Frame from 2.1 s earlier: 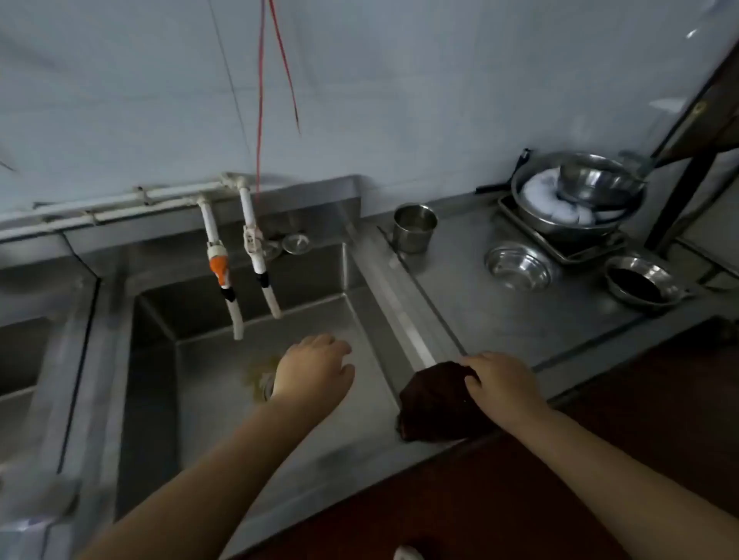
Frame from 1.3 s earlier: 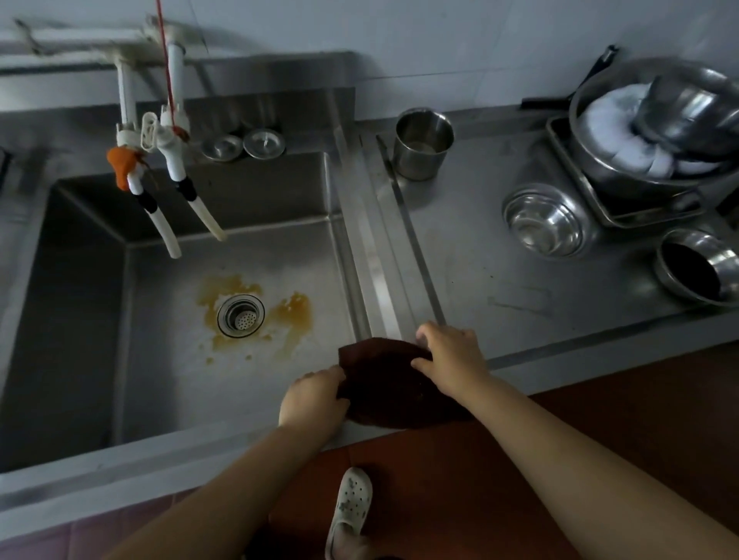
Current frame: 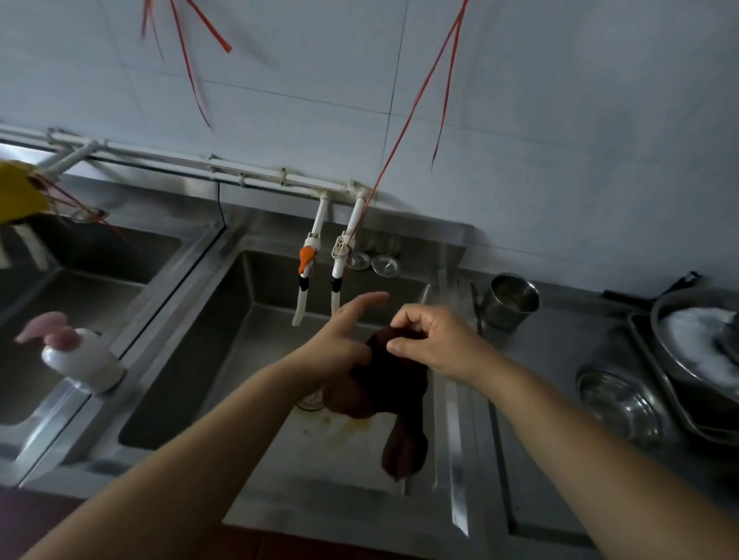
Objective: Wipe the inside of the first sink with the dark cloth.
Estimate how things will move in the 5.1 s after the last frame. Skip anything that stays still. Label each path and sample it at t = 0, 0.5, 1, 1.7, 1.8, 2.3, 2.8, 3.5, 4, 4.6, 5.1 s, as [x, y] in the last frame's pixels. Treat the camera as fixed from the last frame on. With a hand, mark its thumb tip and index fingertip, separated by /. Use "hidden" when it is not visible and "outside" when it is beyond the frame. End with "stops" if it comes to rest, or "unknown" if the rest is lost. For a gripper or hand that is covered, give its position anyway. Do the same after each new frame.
dark brown cloth: [388, 387] [316, 376] [304, 375] [300, 437] [301, 436] [297, 446] [331, 433] [318, 420] [350, 431] [372, 360] [346, 443]
left hand: [367, 358]/[391, 302] [299, 360]/[303, 350] [264, 367]/[266, 366] [253, 429]/[263, 426] [256, 426]/[271, 406] [235, 405]/[242, 390] [248, 400]/[256, 387] [266, 400]/[271, 389] [279, 397]/[285, 389] [280, 404]/[284, 394] [280, 405]/[285, 396]
right hand: [385, 343]/[386, 339] [351, 386]/[348, 376] [349, 382]/[342, 379] [347, 446]/[339, 440] [348, 437]/[345, 417] [337, 441]/[350, 437] [375, 419]/[383, 419] [341, 409]/[346, 401] [325, 438]/[353, 412] [349, 367]/[366, 347] [325, 456]/[348, 425]

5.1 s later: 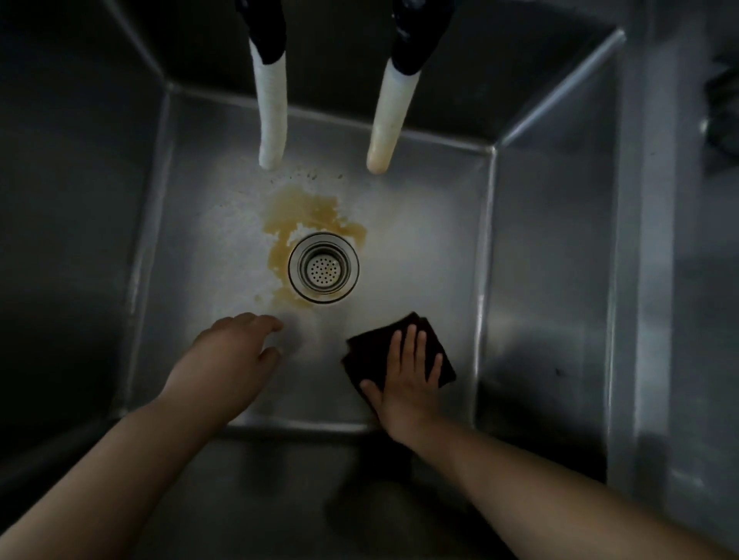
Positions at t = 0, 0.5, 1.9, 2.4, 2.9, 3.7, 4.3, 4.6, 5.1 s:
dark brown cloth: [398, 360] [458, 224] [390, 375] [412, 230] [418, 196] [356, 319] [377, 163] [348, 209] [353, 163]
left hand: [280, 339]/[287, 313] [312, 322]/[320, 294] [231, 353]/[239, 306] [236, 343]/[228, 268] [237, 344]/[230, 266] [231, 337]/[227, 269] [238, 336]/[230, 263] [237, 337]/[226, 260] [237, 331]/[223, 257]
right hand: [365, 377]/[400, 331] [421, 227]/[467, 196] [336, 381]/[390, 346] [367, 235]/[402, 200] [383, 217]/[403, 172] [340, 352]/[329, 301] [348, 172]/[355, 125] [326, 232]/[325, 187] [321, 166]/[355, 132]

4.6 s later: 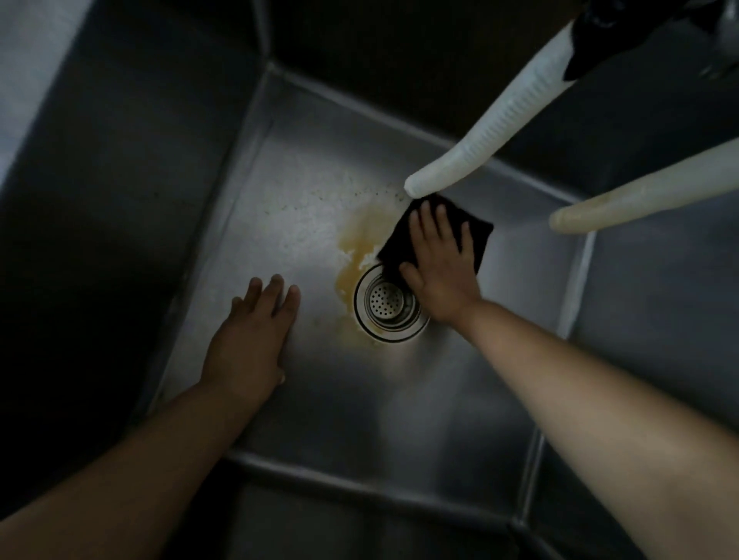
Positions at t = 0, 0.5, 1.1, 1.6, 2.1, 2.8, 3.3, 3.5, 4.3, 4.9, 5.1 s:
dark brown cloth: [436, 244] [450, 194] [431, 201] [321, 137] [359, 185] [253, 226] [206, 372] [220, 400] [346, 290] [459, 384] [396, 403]
left hand: [288, 367]/[295, 277] [288, 360]/[293, 272] [289, 358]/[293, 271] [288, 354]/[290, 267] [260, 317]/[271, 265] [139, 479]/[147, 432] [107, 545]/[107, 503] [165, 513]/[167, 478] [228, 387]/[223, 362] [213, 372]/[222, 347] [182, 360]/[201, 326]
right hand: [404, 264]/[415, 214] [415, 189]/[460, 161] [405, 216]/[415, 173] [294, 153]/[302, 103] [340, 206]/[335, 154] [218, 254]/[220, 195] [181, 422]/[161, 361] [220, 452]/[178, 417] [321, 326]/[309, 271] [430, 415]/[432, 358] [376, 444]/[364, 384]

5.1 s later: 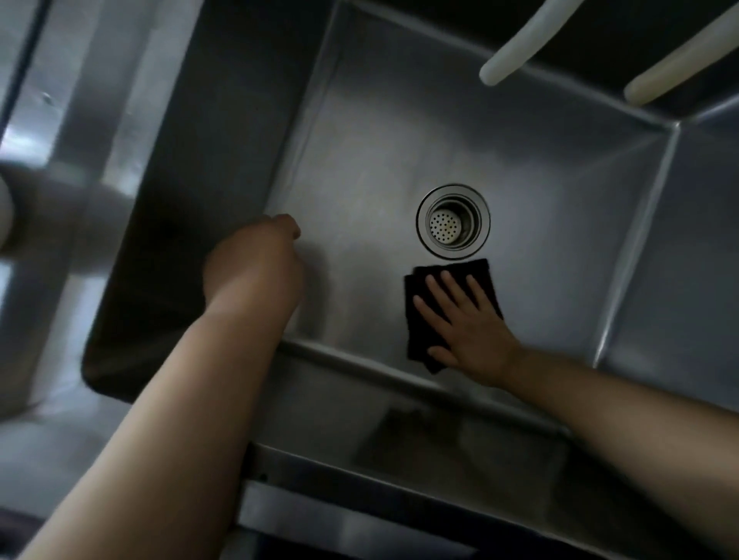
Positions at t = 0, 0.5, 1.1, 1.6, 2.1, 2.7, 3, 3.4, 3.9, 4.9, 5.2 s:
dark brown cloth: [451, 313] [317, 298] [512, 337] [467, 229] [468, 232] [465, 236] [473, 228] [474, 231] [524, 177] [579, 143] [567, 233]
left hand: [282, 243]/[294, 221] [267, 247]/[279, 225] [336, 272]/[338, 250] [414, 253]/[433, 210] [411, 251]/[437, 208] [410, 251]/[438, 208] [413, 256]/[439, 209] [409, 256]/[438, 206] [411, 262]/[414, 180] [411, 260]/[394, 178] [403, 247]/[389, 179]
right hand: [432, 348]/[422, 295] [307, 339]/[279, 308] [491, 373]/[484, 314] [447, 251]/[460, 235] [434, 242]/[441, 219] [434, 241]/[434, 225] [445, 247]/[448, 223] [449, 249]/[452, 236] [487, 198]/[513, 155] [540, 167]/[562, 123] [526, 250]/[554, 210]

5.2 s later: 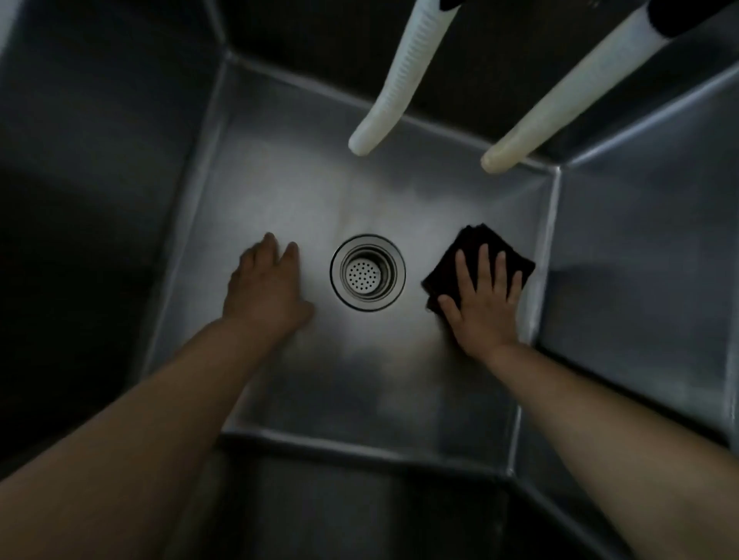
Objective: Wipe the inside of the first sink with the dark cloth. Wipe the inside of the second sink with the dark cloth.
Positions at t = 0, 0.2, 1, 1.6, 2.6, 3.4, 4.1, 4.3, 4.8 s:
dark brown cloth: [477, 275] [425, 318] [253, 389] [496, 304] [404, 483] [370, 512] outside hidden hidden
left hand: [313, 307]/[292, 237] [259, 300]/[251, 241] [145, 362]/[154, 301] [302, 359]/[314, 307] [188, 440]/[214, 374] [44, 525]/[97, 436] unknown
right hand: [442, 294]/[462, 253] [387, 348]/[404, 302] [252, 433]/[221, 402] [459, 320]/[482, 277] [381, 466]/[380, 454] [362, 518]/[344, 475] unknown

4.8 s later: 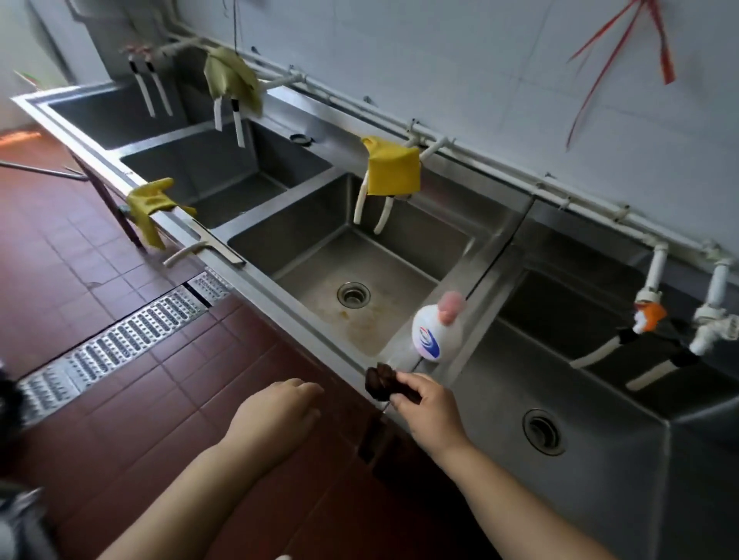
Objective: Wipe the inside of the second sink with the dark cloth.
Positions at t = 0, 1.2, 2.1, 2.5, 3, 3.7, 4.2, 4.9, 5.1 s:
dark brown cloth: [390, 384] [341, 292] [355, 348] [392, 317] [423, 289] [353, 334] [370, 307] [387, 281] [360, 310]
left hand: [320, 402]/[328, 380] [289, 264]/[299, 262] [316, 286]/[327, 289] [316, 301]/[338, 285] [305, 293]/[328, 264] [306, 268]/[323, 256] [291, 223]/[299, 220] [300, 213]/[304, 219] [299, 211]/[301, 218]
right hand: [390, 398]/[390, 375] [340, 297]/[344, 288] [328, 346]/[352, 346] [378, 314]/[390, 308] [411, 289]/[423, 276] [337, 346]/[344, 319] [348, 309]/[368, 296] [369, 288]/[383, 272] [335, 323]/[348, 302]

